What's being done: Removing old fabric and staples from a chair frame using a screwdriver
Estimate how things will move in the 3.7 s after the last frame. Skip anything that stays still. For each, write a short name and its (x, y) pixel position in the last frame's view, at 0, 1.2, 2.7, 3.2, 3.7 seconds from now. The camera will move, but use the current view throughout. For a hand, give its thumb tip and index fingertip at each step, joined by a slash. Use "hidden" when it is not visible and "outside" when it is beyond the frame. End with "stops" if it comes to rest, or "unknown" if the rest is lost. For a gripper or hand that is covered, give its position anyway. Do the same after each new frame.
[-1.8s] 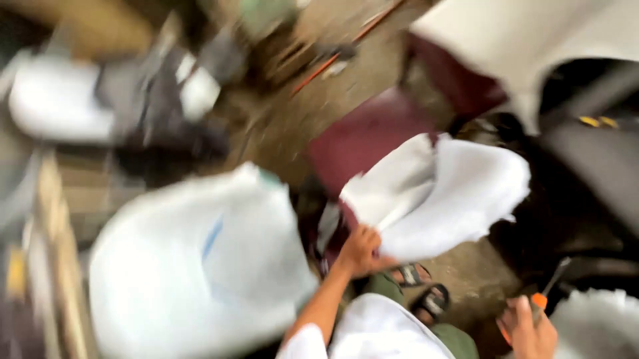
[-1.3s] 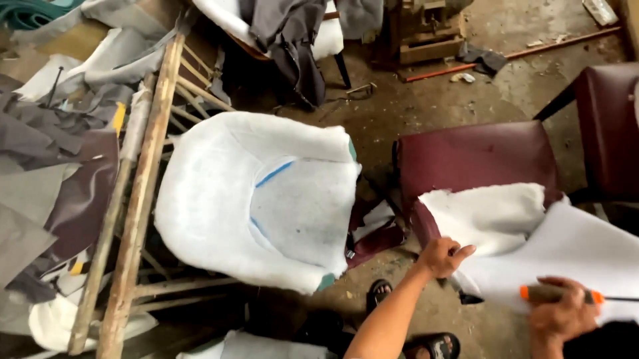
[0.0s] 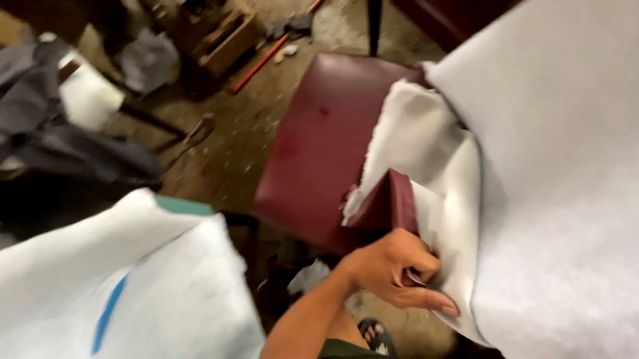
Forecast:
orange and grey screwdriver: hidden (538, 292) (482, 315) (489, 296) (494, 282)
burgundy vinyl backrest cover with white backing: (414, 189) (418, 291) (396, 290) (398, 272) (403, 262)
wooden chair with burgundy seat and white padded back: (399, 170) (394, 244) (383, 231) stops
left hand: (450, 312)/(402, 274) outside/(383, 284) (370, 329)/(368, 326) (364, 318)/(361, 314) (363, 308)/(361, 305)

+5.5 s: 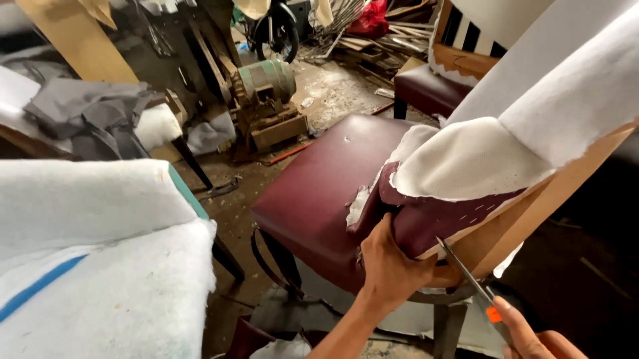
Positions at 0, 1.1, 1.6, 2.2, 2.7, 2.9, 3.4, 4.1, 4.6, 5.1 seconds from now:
orange and grey screwdriver: hidden (503, 271) (485, 273) (553, 290) (546, 310) (535, 302) (552, 274) (565, 273) (541, 255) (553, 255)
left hand: (430, 245)/(400, 239) (430, 252)/(406, 219) (430, 249)/(404, 228) (453, 262)/(408, 203) (438, 247)/(413, 217) (439, 250)/(404, 233) (440, 248)/(408, 232) (443, 248)/(405, 233) stops

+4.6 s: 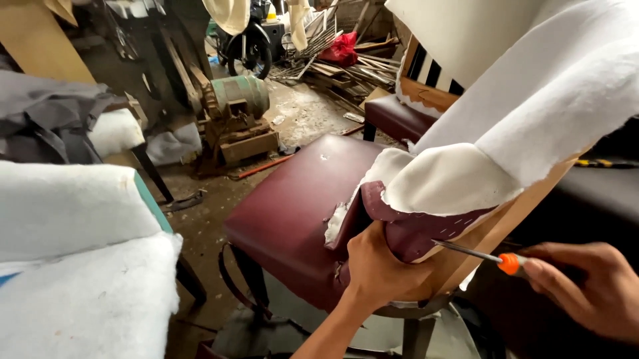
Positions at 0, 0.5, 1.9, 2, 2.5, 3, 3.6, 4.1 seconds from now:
orange and grey screwdriver: (509, 263) (518, 263) (497, 253) (520, 262) (535, 287) (501, 256) (553, 286) (549, 292)
right hand: (526, 262)/(516, 274) (531, 266)/(520, 260) (518, 268)/(516, 246) (537, 281)/(533, 254) (555, 302)/(548, 272) (526, 246)/(509, 261) (575, 307)/(577, 277) (570, 302)/(568, 278)

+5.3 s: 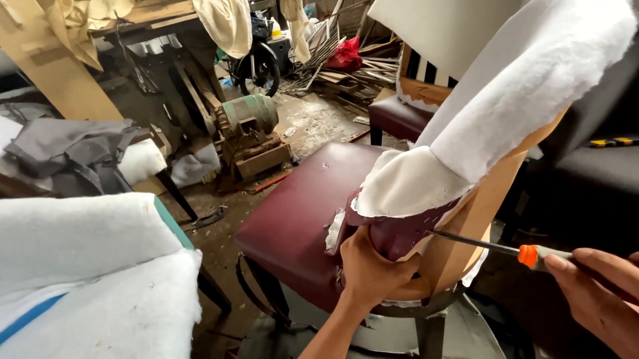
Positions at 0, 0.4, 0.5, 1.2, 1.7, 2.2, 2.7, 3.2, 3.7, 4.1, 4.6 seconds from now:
orange and grey screwdriver: (528, 255) (512, 248) (513, 250) (515, 259) (529, 250) (531, 270) (509, 244) (521, 251) (548, 260) (554, 260) (552, 263)
left hand: (414, 253)/(378, 245) (413, 251)/(384, 234) (413, 252)/(381, 242) (413, 254)/(379, 244) (411, 255)/(376, 247) (412, 255)/(381, 244) (411, 256)/(381, 229) (409, 254)/(375, 249) (407, 254)/(380, 241) (409, 255)/(376, 249) (409, 255)/(376, 247)
right hand: (623, 273)/(567, 245) (523, 259)/(534, 243) (520, 262)/(531, 240) (534, 272)/(521, 249) (547, 267)/(551, 246) (544, 286)/(539, 250) (522, 261)/(513, 241) (543, 265)/(537, 230) (579, 285)/(566, 240) (577, 283)/(574, 244) (583, 290)/(571, 246)

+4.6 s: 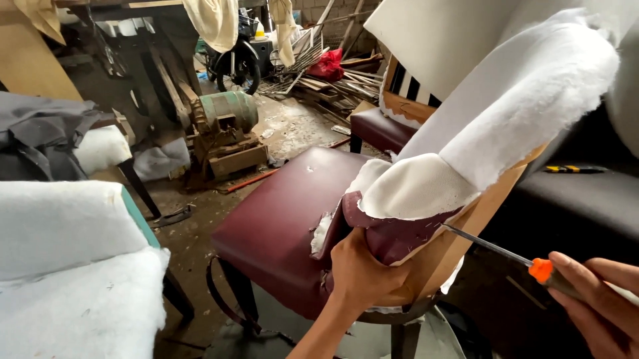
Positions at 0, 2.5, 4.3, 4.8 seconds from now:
orange and grey screwdriver: (540, 270) hidden (508, 304) (489, 241)
burgundy vinyl backrest cover with white backing: (394, 217) (443, 202) (400, 220) (395, 219)
left hand: (404, 259)/(371, 251) (455, 233)/(451, 242) (369, 234)/(363, 252) (365, 230)/(361, 253)

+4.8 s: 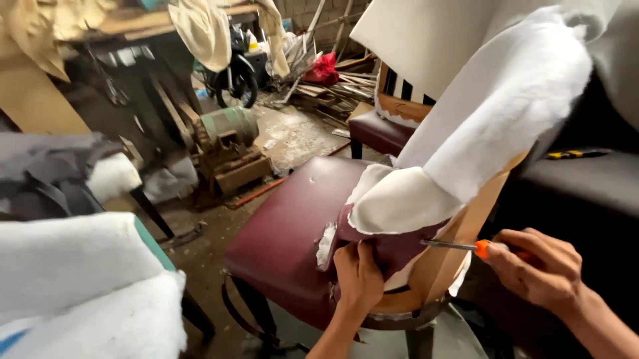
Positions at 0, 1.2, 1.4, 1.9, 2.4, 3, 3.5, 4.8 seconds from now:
orange and grey screwdriver: (482, 249) (483, 244) (512, 292) (501, 293) (493, 278) (483, 261) (485, 242) (515, 271)
left hand: (362, 245)/(359, 268) (352, 253)/(360, 261) (362, 228)/(366, 206) (365, 238)/(361, 262) (369, 243)/(371, 265) (366, 245)/(363, 264) (361, 244)/(360, 263) (368, 237)/(364, 261)
right hand: (490, 257)/(487, 249) (490, 254)/(493, 234) (520, 303)/(505, 271) (518, 319)/(504, 276) unknown

